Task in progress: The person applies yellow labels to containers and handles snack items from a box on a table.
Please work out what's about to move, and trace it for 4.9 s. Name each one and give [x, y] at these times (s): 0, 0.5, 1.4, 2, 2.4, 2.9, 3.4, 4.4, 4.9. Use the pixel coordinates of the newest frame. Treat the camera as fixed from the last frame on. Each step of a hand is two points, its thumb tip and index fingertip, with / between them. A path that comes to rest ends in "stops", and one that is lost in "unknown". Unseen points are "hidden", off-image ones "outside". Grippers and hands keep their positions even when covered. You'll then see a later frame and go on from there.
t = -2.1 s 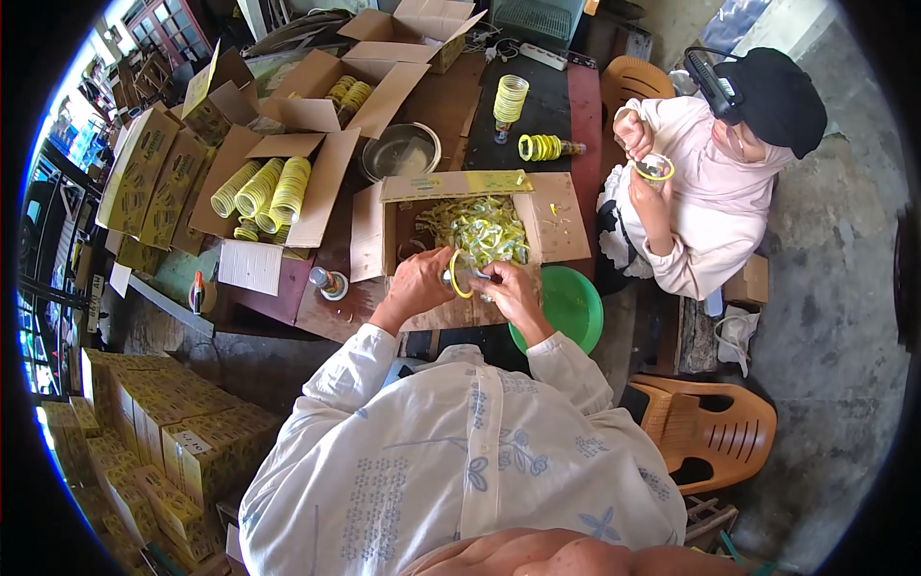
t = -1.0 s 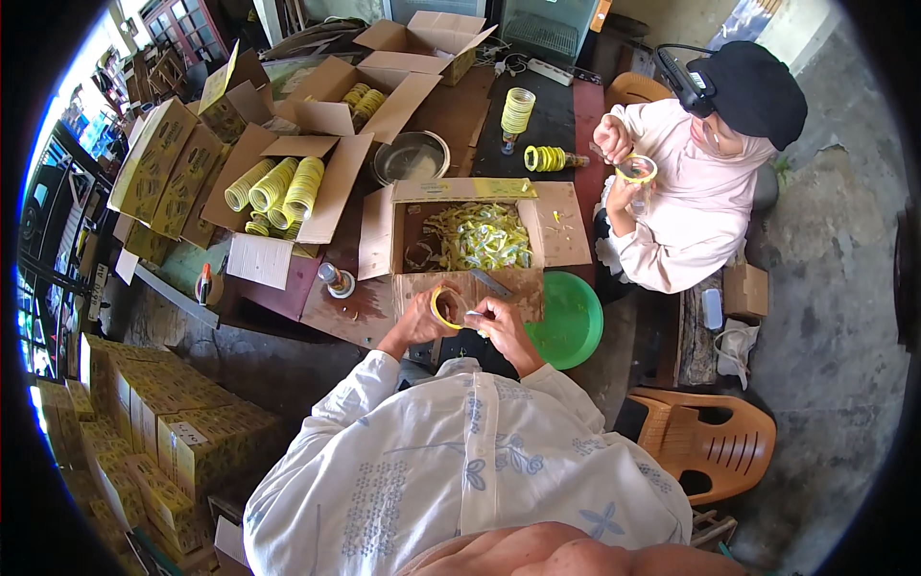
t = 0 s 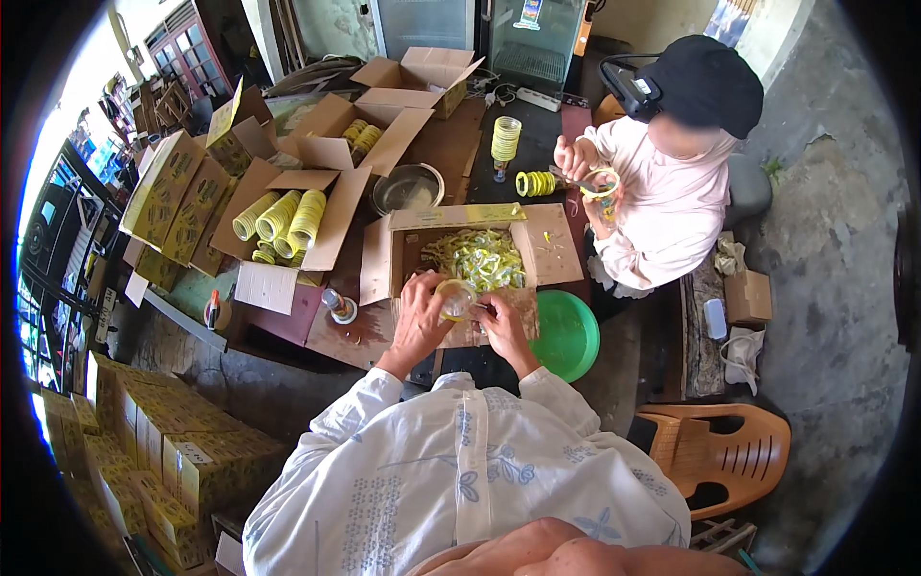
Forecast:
clear plastic cup with yellow rim: [455, 300] [455, 311] [425, 326] [457, 343] [451, 333] [457, 293] [463, 288] [458, 312] [438, 299]
peeled strip of lid film: hidden hidden [427, 284] [467, 304] [459, 292] [476, 287] [480, 289] [502, 283] [499, 262]
left hand: [454, 315]/[455, 285] [459, 333]/[461, 329] [425, 313]/[418, 313] [453, 333]/[448, 330] [449, 321]/[448, 314] [462, 312]/[464, 303] [462, 311]/[466, 289] [468, 329]/[468, 289] [454, 321]/[443, 275]
right hand: [472, 306]/[475, 308] [473, 314]/[480, 314] [520, 320]/[470, 325] [578, 401]/[558, 387] [563, 406]/[547, 392] [537, 352]/[530, 334] [476, 293]/[486, 295] [487, 286]/[483, 287] [491, 266]/[496, 249]

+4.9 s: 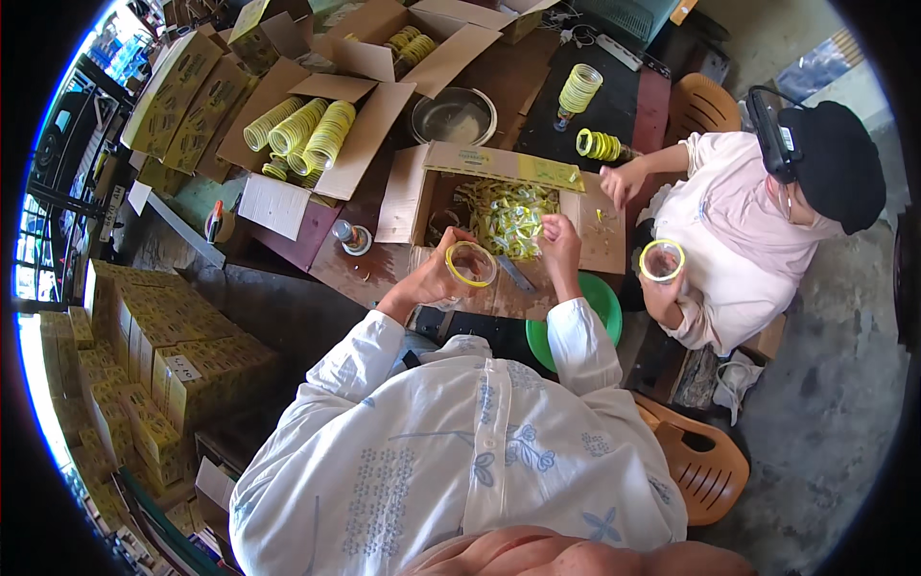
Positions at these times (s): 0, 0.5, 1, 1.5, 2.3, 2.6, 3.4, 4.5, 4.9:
clear plastic cup with yellow rim: [468, 266] [469, 260] [456, 259] [467, 268] [456, 276] [466, 280] [460, 242] [453, 244] [453, 254]
small knife: [515, 274] [513, 270] [519, 277] [490, 295] [474, 290] [480, 284] [496, 243] [487, 273] [487, 273]
left hand: [480, 296]/[479, 239] [479, 288]/[478, 229] [474, 286]/[464, 231] [474, 285]/[468, 245] [467, 299]/[459, 262] [481, 301]/[469, 269] [470, 261]/[473, 239] [454, 268]/[466, 248] [450, 287]/[469, 259]
right hand: [533, 232]/[543, 216] [517, 282]/[527, 270] [521, 278]/[527, 272] [514, 307]/[506, 296] [495, 312]/[488, 298] [504, 301]/[499, 292] [504, 260]/[508, 255] [488, 248]/[488, 248] [525, 221]/[527, 218]

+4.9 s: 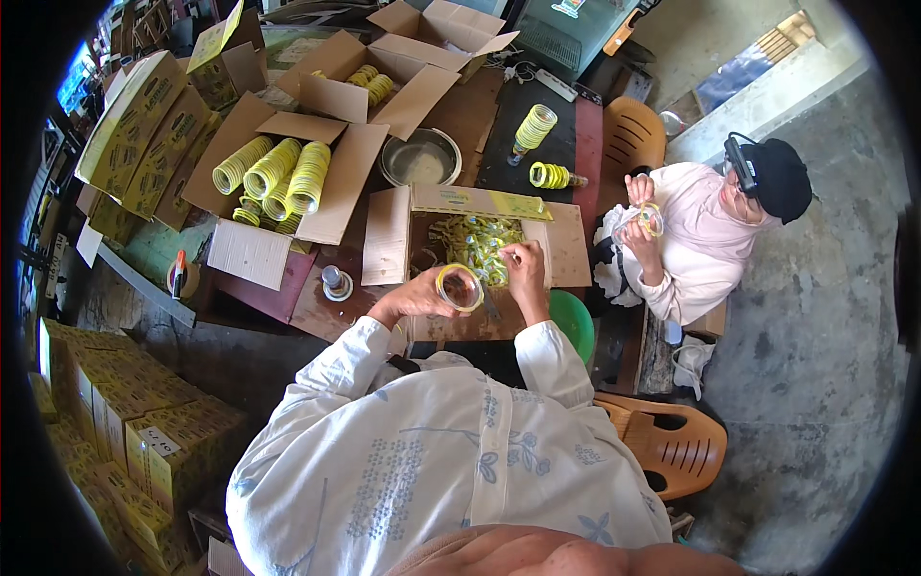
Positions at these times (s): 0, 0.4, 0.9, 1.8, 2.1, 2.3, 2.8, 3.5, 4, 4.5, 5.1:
clear plastic cup with yellow rim: [456, 289] [454, 278] [451, 276] [448, 268] [447, 278] [449, 281] [451, 282] [460, 284] [473, 298] [465, 299] [461, 296]
small knife: [491, 307] [491, 307] [491, 307] [482, 297] [485, 301] [481, 290] [479, 289] [492, 289] hidden hidden hidden
left hand: [458, 320]/[471, 292] [456, 307]/[463, 275] [457, 296]/[463, 279] [455, 288]/[447, 261] [451, 297]/[441, 263] [452, 296]/[442, 265] [457, 297]/[450, 274] [458, 309]/[468, 270] [455, 317]/[471, 278] [463, 285]/[469, 279] [456, 285]/[460, 274]
right hand: [507, 252]/[510, 250] [490, 262]/[496, 244] [470, 264]/[473, 264] [484, 309]/[495, 301] [486, 306]/[492, 301] [491, 298]/[493, 292] [490, 302]/[489, 297] [492, 297]/[499, 289] [483, 282]/[485, 275] [483, 286]/[488, 281] [478, 279]/[481, 274]

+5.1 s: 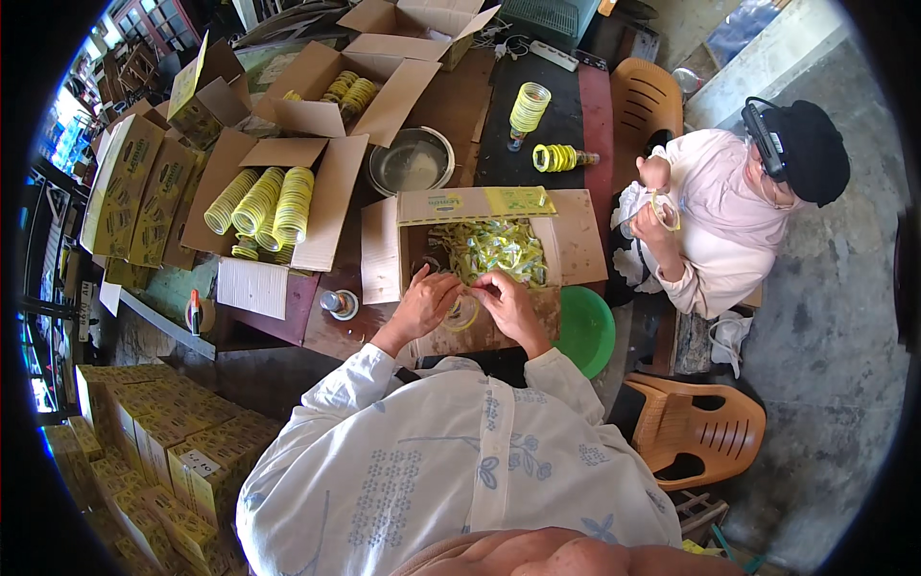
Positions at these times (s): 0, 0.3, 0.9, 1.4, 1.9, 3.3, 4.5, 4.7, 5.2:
clear plastic cup with yellow rim: [459, 310] [462, 311] [457, 298] [442, 286] [439, 283] [462, 272] [465, 283] [469, 286] [476, 290]
left hand: [453, 298]/[458, 285] [457, 295]/[459, 287] [451, 283]/[454, 279] [456, 307]/[436, 261] [456, 299]/[430, 263] [457, 293]/[455, 286] [467, 304]/[471, 290] [472, 305]/[472, 295] [477, 309]/[479, 299]
right hand: [475, 291]/[478, 285] [477, 291]/[480, 287] [471, 296]/[473, 287] [484, 307]/[499, 295] [485, 307]/[492, 304] [495, 293]/[500, 287] stops

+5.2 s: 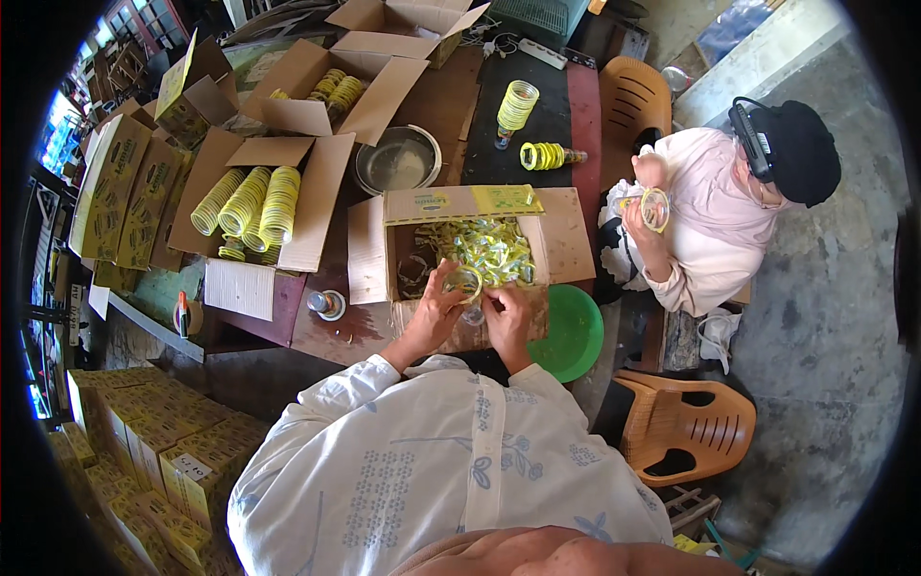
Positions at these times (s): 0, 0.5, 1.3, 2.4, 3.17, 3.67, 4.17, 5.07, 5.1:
clear plastic cup with yellow rim: [463, 288] [466, 294] [450, 294] [437, 268] [430, 306] [463, 316] [404, 300] [322, 301] [323, 301]
left hand: [465, 308]/[467, 297] [466, 317]/[469, 303] [461, 312]/[445, 258] [453, 294]/[429, 247] [442, 323]/[417, 277] [478, 330]/[450, 289] [392, 331]/[371, 311] [332, 305]/[320, 282] [332, 305]/[321, 282]
right hand: [487, 296]/[490, 289] [495, 295]/[499, 289] [478, 300]/[474, 303] [454, 287]/[459, 270] [493, 293]/[490, 284] [483, 314]/[481, 297] [489, 314]/[482, 305] [493, 335]/[491, 325] [494, 336]/[492, 326]

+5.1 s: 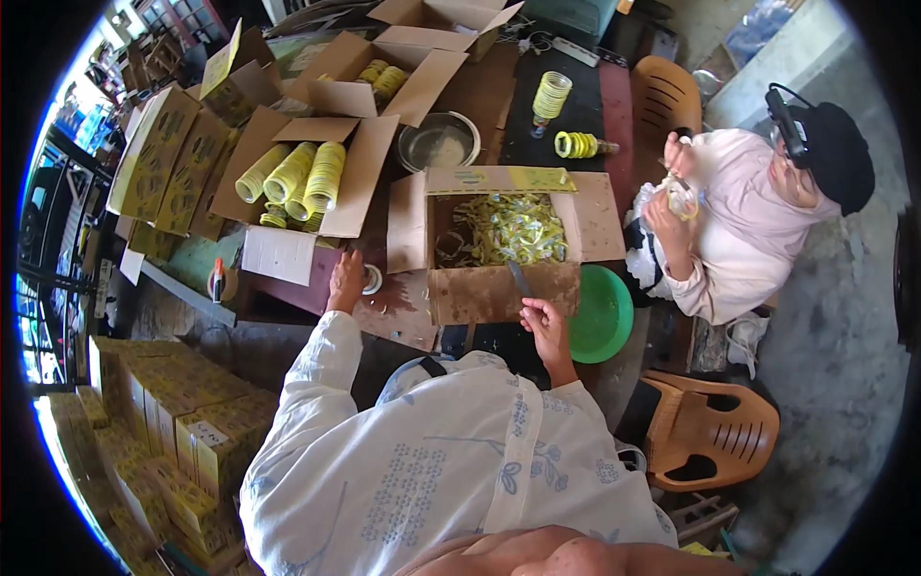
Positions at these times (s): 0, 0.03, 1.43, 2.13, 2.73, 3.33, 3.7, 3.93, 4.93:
stack of yellow-rimmed cups: [326, 79] [326, 79] [326, 79] [326, 79] [326, 79] [344, 96] [341, 97] [345, 91] [483, 233]
left hand: [367, 278]/[358, 255] [368, 279]/[358, 256] [465, 257]/[468, 236] [417, 99]/[407, 90] [349, 117]/[349, 105] [336, 85]/[326, 68] [336, 102]/[326, 83] [342, 100]/[337, 86] [470, 245]/[461, 205]
right hand: [524, 308]/[523, 300] [525, 310]/[524, 301] [582, 305]/[588, 286] [545, 317]/[557, 290] [543, 323]/[557, 295] [539, 318]/[554, 297] [540, 316]/[554, 294] [539, 314]/[553, 292] [497, 299]/[516, 275]

